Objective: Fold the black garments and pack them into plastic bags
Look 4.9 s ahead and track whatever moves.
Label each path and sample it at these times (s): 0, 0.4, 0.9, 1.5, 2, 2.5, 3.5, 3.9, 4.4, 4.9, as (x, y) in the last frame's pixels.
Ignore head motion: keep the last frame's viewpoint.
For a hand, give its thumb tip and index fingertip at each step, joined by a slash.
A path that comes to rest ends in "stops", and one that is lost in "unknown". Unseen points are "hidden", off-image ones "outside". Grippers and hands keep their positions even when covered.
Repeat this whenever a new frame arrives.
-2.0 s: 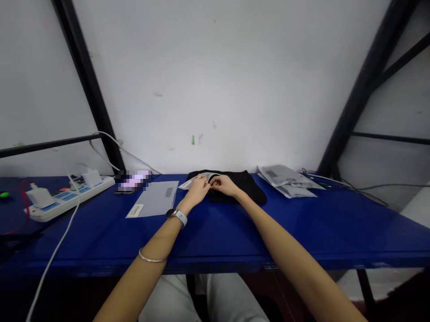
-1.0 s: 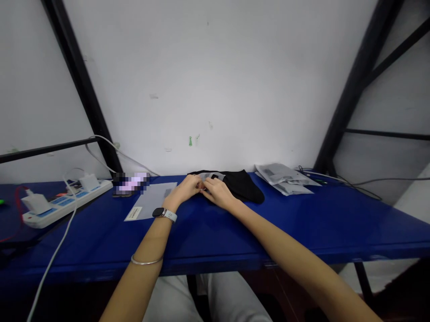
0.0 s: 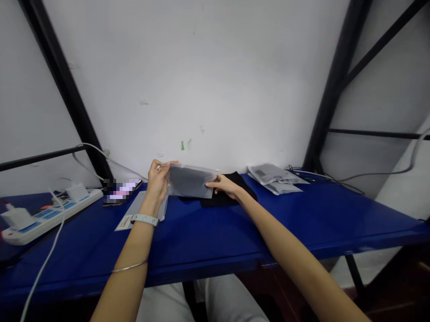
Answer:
frosted plastic zip bag: (191, 182) (227, 148) (264, 169) stops
black garment: (191, 182) (226, 149) hidden hidden hidden hidden hidden hidden hidden hidden
black garment: (221, 194) (221, 194) (221, 194) (212, 195) (216, 215) (210, 193) (208, 197) (215, 190) (220, 194) (223, 191)
left hand: (171, 163)/(162, 167) (181, 172)/(177, 169) (189, 195)/(191, 193) (195, 190)/(189, 202) (181, 198)/(183, 192) (174, 175)/(177, 174) (180, 191)/(179, 190) (191, 176)/(189, 173) (193, 183)/(192, 185) (196, 175)/(201, 176)
right hand: (206, 184)/(205, 178) (240, 158)/(235, 151) (269, 174)/(263, 174) (224, 189)/(221, 188) (231, 189)/(224, 183) (237, 170)/(235, 170) (226, 195)/(223, 196) (202, 196)/(202, 179) (224, 182)/(224, 169) (201, 193)/(208, 180)

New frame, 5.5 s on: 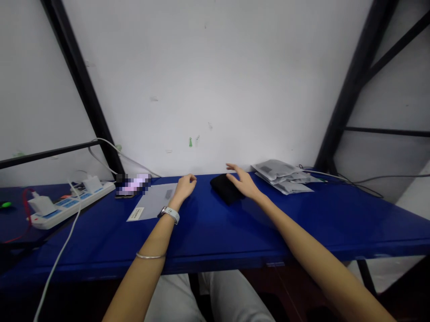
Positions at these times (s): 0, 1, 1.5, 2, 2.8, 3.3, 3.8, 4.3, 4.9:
black garment: (226, 188) (228, 186) (221, 184) (213, 197) (213, 192) (210, 198) (217, 189) (213, 180) (214, 182)
frosted plastic zip bag: (153, 201) (171, 201) (194, 200) (191, 198) (188, 195) (189, 194) (208, 182) stops
left hand: (195, 181)/(196, 180) (185, 199)/(182, 201) (210, 196)/(206, 200) unknown
right hand: (228, 177)/(225, 167) (228, 199)/(223, 182) (221, 186)/(215, 182) (217, 205)/(208, 201) (206, 202)/(199, 199) (202, 203)/(193, 199) (213, 197)/(207, 189) (206, 189)/(203, 181) (218, 192)/(211, 192)

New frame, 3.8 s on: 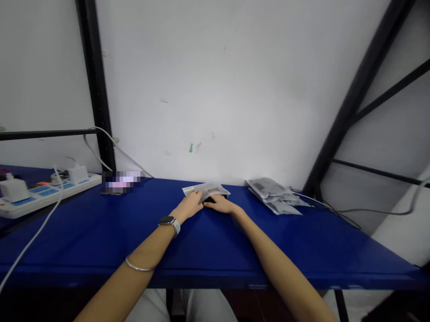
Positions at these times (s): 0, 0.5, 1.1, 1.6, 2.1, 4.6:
black garment: (210, 199) (207, 188) (209, 191) (211, 189) (208, 188) hidden
frosted plastic zip bag: (205, 191) (205, 187) (207, 190) (211, 189) (209, 187) (240, 195)
left hand: (202, 201)/(204, 200) (201, 199)/(203, 200) (195, 201)/(195, 202) (201, 201)/(199, 204) (185, 189)/(187, 192) (187, 199)/(191, 196)
right hand: (206, 206)/(200, 197) (199, 197)/(197, 188) (211, 202)/(204, 201) (200, 203)/(200, 203) (229, 193)/(226, 194) (203, 197)/(200, 193)

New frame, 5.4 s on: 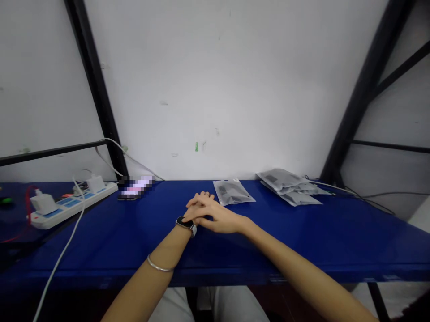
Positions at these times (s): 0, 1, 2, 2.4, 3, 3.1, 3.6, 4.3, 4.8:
black garment: (232, 191) (220, 189) (212, 187) (208, 187) (220, 186) (220, 186) (216, 188) (224, 193) (234, 193)
frosted plastic zip bag: (232, 191) (220, 190) (208, 188) (205, 187) (221, 186) (221, 185) (216, 185) (222, 192) (197, 191)
left hand: (209, 206)/(214, 197) (209, 198)/(211, 197) (209, 198)/(215, 195) (219, 196)/(220, 197) (203, 189)/(202, 191) (202, 188)/(202, 190) (201, 186)/(202, 187) (216, 199)/(228, 188) (185, 198)/(196, 193)
right hand: (197, 219)/(184, 220) (230, 208)/(215, 202) (230, 197)/(226, 197) (221, 198)/(217, 199) (243, 185)/(240, 186) (246, 184)/(243, 185) (228, 190)/(223, 190) (229, 196)/(220, 189) (248, 190)/(237, 189)

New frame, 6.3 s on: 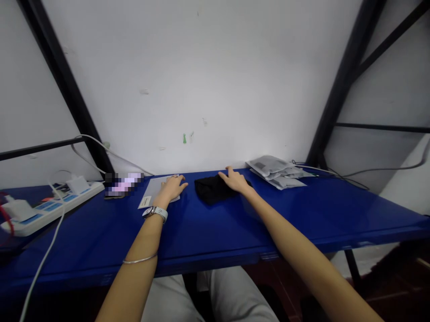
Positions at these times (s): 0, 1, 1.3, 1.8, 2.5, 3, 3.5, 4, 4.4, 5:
frosted plastic zip bag: (269, 165) (269, 165) (269, 165) (269, 165) (269, 165) (270, 164) (238, 159) (197, 167) (201, 178) (206, 173)
black garment: hidden hidden hidden hidden hidden hidden (238, 160) (197, 169) (203, 179) (207, 176)
left hand: (186, 183)/(185, 181) (184, 195)/(184, 195) (182, 203)/(185, 198) (181, 169)/(182, 172) (177, 190)/(175, 193) (174, 190)/(173, 187) (190, 183)/(192, 181) (201, 180)/(193, 165) (204, 187)/(205, 181) (194, 178)/(194, 180)
right hand: (219, 172)/(224, 169) (246, 185)/(242, 188) (250, 185)/(245, 189) (247, 163)/(243, 158) (209, 189)/(210, 181) (261, 172)/(257, 163) (253, 153)/(251, 147) (212, 183)/(196, 179) (210, 186)/(210, 187) (223, 171)/(221, 173)

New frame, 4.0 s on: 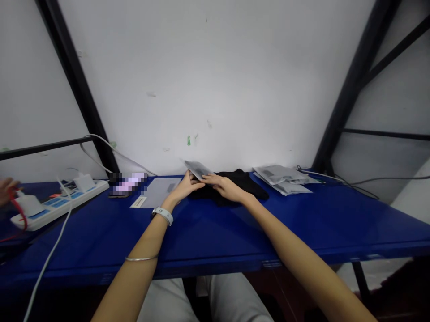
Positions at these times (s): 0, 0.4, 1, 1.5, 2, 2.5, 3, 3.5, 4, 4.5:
frosted plastic zip bag: (200, 170) (204, 181) (209, 176) (205, 175) (207, 176) (216, 179) (177, 169) (171, 178) (166, 186) (166, 189)
black garment: (200, 172) (206, 182) (210, 178) (214, 180) (217, 182) (221, 184) (228, 172) (257, 160) (236, 181) (205, 185)
left hand: (204, 183)/(196, 167) (206, 190)/(207, 184) (196, 180)/(197, 182) (193, 177)/(192, 179) (197, 177)/(197, 178) (213, 185)/(216, 181) (165, 179)/(175, 169) unknown
right hand: (214, 186)/(199, 182) (212, 189)/(212, 190) (226, 174)/(224, 176) (222, 178)/(218, 178) (222, 179)/(218, 181) (226, 183)/(220, 180) (233, 167)/(225, 164) (261, 159)/(254, 150) (233, 176)/(238, 168) (231, 164)/(225, 153)

